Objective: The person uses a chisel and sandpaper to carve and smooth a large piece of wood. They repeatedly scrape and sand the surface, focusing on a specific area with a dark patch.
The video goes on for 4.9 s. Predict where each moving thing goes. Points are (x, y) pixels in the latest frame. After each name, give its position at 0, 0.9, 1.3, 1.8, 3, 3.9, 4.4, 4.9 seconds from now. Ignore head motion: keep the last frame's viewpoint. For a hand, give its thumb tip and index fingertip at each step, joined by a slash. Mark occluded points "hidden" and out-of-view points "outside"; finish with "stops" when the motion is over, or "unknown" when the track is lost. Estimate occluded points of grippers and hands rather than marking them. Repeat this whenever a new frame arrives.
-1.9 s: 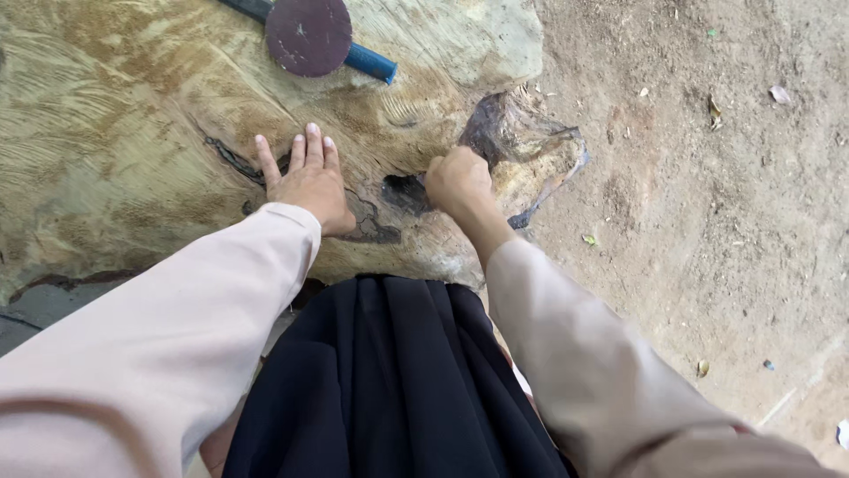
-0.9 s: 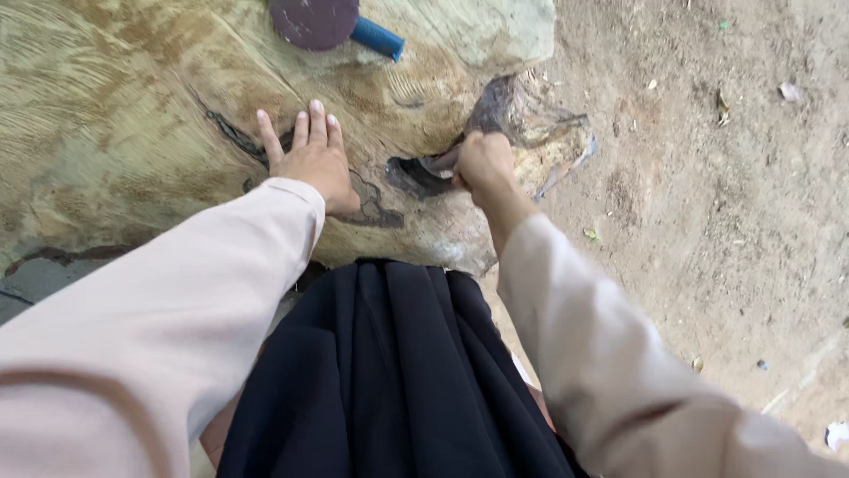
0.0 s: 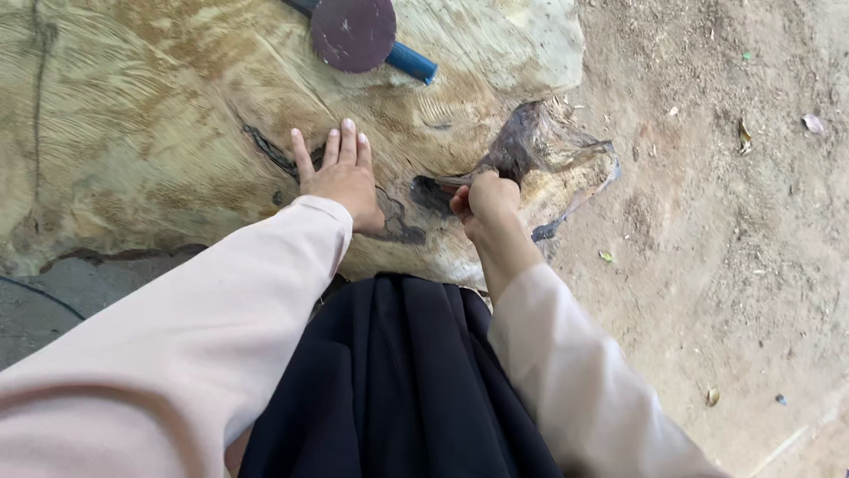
worn gray-purple sandpaper disc: (454, 183) (449, 192) (454, 196) (460, 197) (461, 196) (471, 187) (527, 137) (454, 201)
left hand: (368, 219)/(357, 131) (373, 217)/(359, 135) (373, 222)/(359, 138) (368, 220)/(358, 139) (362, 217)/(358, 137) (371, 220)/(358, 133) (432, 267)/(442, 209) (409, 258)/(412, 199)
right hand: (492, 170)/(478, 175) (480, 172)/(466, 186) (483, 166)/(469, 193) (479, 175)/(472, 202) (479, 170)/(469, 197) (493, 163)/(476, 181) (541, 157)/(536, 135) (460, 218)/(478, 218)

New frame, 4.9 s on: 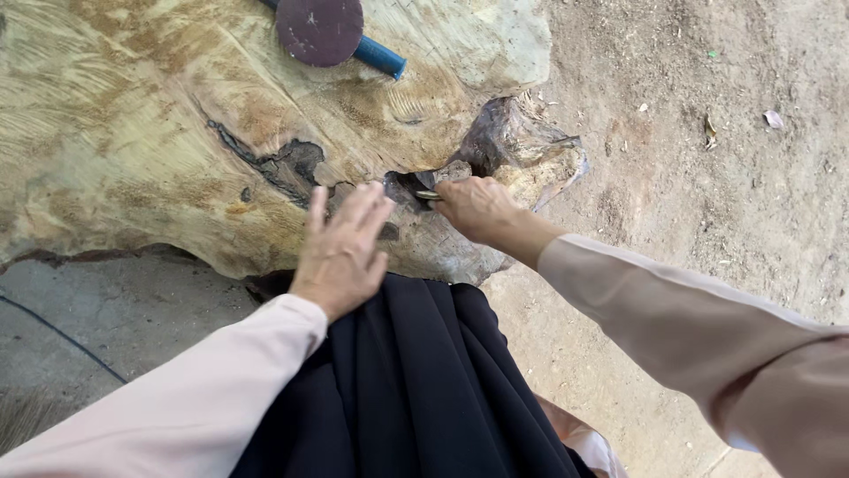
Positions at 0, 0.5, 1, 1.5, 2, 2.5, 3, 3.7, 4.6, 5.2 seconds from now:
worn gray-purple sandpaper disc: (430, 195) (416, 192) (423, 193) (421, 189) (430, 191) (415, 195) (413, 189) (409, 189) (526, 185) (411, 177)
left hand: (385, 251)/(386, 192) (342, 224)/(327, 139) (332, 221)/(326, 137) (335, 219)/(328, 136) (334, 216)/(326, 138) (334, 218)/(328, 137) (332, 217)/(322, 138) (328, 215)/(323, 137) (332, 218)/(321, 138) (370, 212)/(358, 172)
right hand: (436, 211)/(454, 211) (414, 199)/(437, 198) (431, 205)/(450, 204) (434, 192)/(440, 195) (444, 200)/(457, 205) (420, 202)/(442, 206) (417, 201)/(436, 204) (409, 206)/(433, 204) (536, 203)/(533, 201) (416, 166)/(424, 159)

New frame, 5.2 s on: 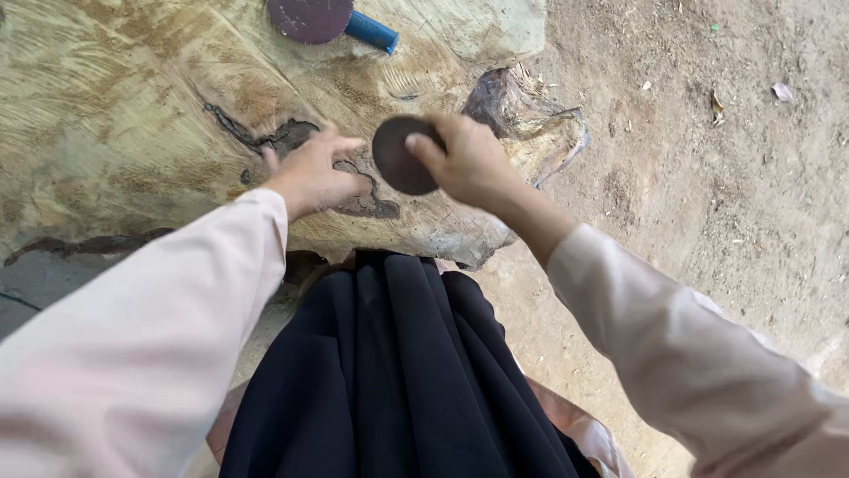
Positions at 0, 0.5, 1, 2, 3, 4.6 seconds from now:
blue-handled chisel: (363, 28) (367, 25) (397, 74) (463, 184) (443, 183) (516, 144)
worn gray-purple sandpaper disc: (409, 155) (339, 187) (336, 201) (381, 223) (367, 223) (373, 201)
left hand: (369, 193)/(356, 154) (327, 197)/(328, 197) (327, 206)/(324, 207) (361, 207)/(354, 201) (349, 202)/(344, 194) (348, 190)/(342, 184)
right hand: (413, 143)/(421, 136) (356, 7)/outside outside/(402, 0) (490, 186)/(485, 184) (445, 178)/(444, 168) (530, 143)/(533, 143)

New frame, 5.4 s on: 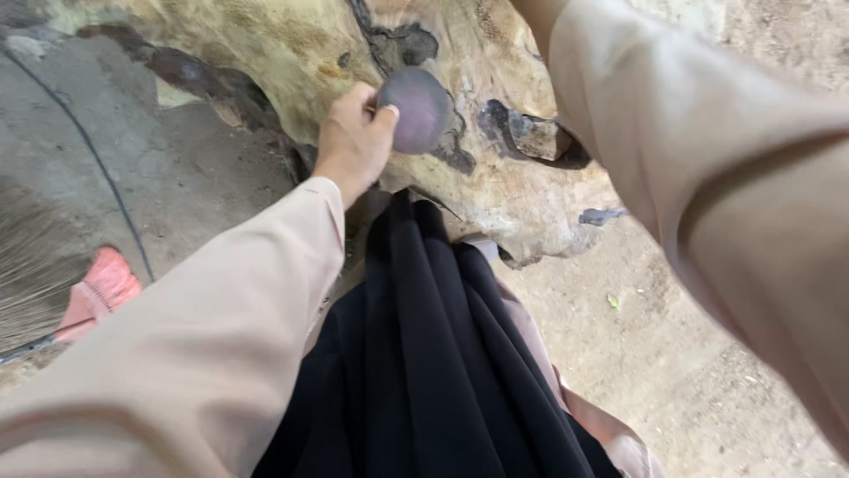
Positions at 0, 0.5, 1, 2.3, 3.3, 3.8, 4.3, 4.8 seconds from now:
blue-handled chisel: (616, 132) (600, 103) stops
worn gray-purple sandpaper disc: (413, 110) (374, 84) stops
maroon sandpaper disc: hidden (516, 130) (476, 115) (493, 131) (495, 131) (554, 155) (549, 159) (526, 154)
left hand: (389, 108)/(383, 109) (407, 127)/(409, 56) (411, 171)/(431, 105) (410, 207)/(444, 127) (422, 215)/(451, 130) (421, 208)/(454, 125) (425, 210)/(454, 127) (425, 217)/(454, 130)

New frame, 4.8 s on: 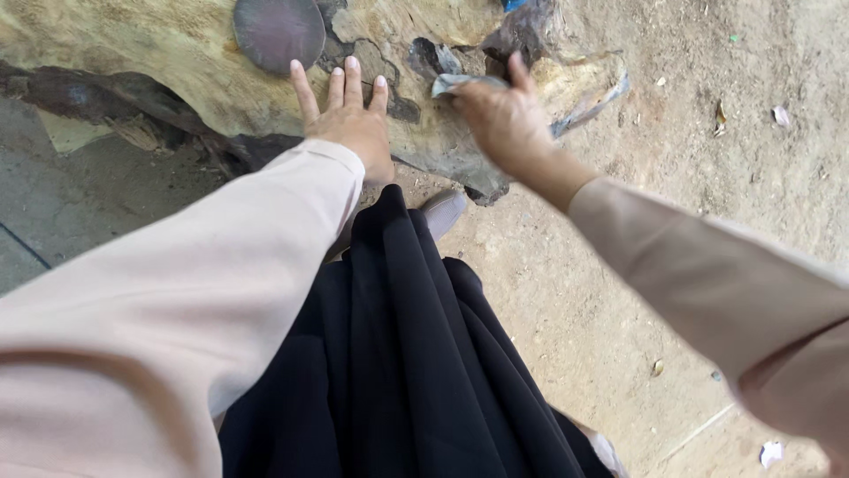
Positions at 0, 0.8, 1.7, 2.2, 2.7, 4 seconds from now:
maroon sandpaper disc: (458, 85) (518, 49) (522, 63) outside (561, 51) (503, 59)
left hand: (377, 173)/(380, 76) (371, 168)/(383, 72) (371, 164)/(381, 71) (376, 162)/(372, 70) (478, 45)/(500, 2) (397, 62)/(398, 18)
right hand: (475, 97)/(490, 113) (529, 34)/(531, 48) (526, 74)/(524, 75) (652, 9)/outside (580, 39)/(583, 45) (527, 62)/(535, 70)

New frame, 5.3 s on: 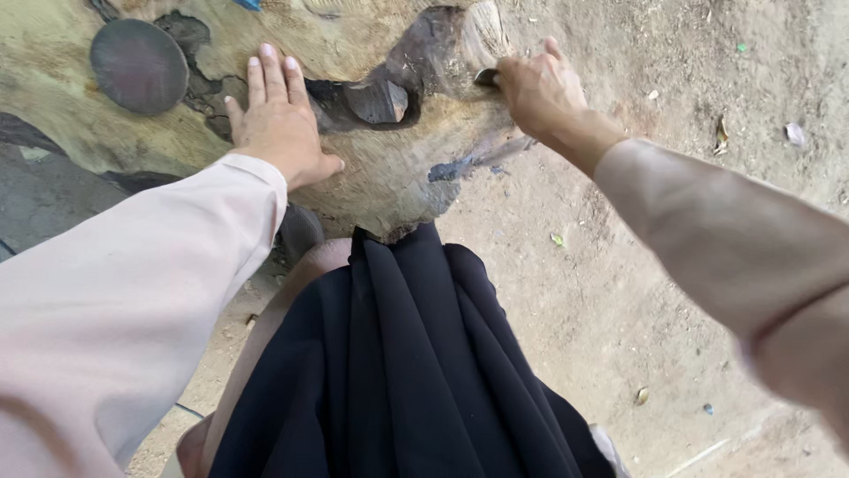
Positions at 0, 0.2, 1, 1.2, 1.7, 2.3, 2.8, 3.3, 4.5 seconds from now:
maroon sandpaper disc: (488, 77) (476, 85) (497, 80) (505, 72) (479, 70) (454, 61) (448, 61) (156, 10) (412, 133)
left hand: (342, 163)/(286, 53) (343, 164)/(287, 53) (350, 161)/(291, 53) (350, 163)/(292, 55) (349, 160)/(288, 52) (345, 159)/(287, 50) (344, 157)/(286, 48) (345, 156)/(298, 49) (333, 171)/(318, 63)
right hand: (475, 88)/(492, 91) (485, 88)/(502, 101) (502, 81)/(512, 86) (496, 80)/(514, 86) (478, 68)/(480, 83) (469, 56)/(473, 71) (458, 41)/(460, 41) (144, 11)/outside (454, 112)/(459, 113)

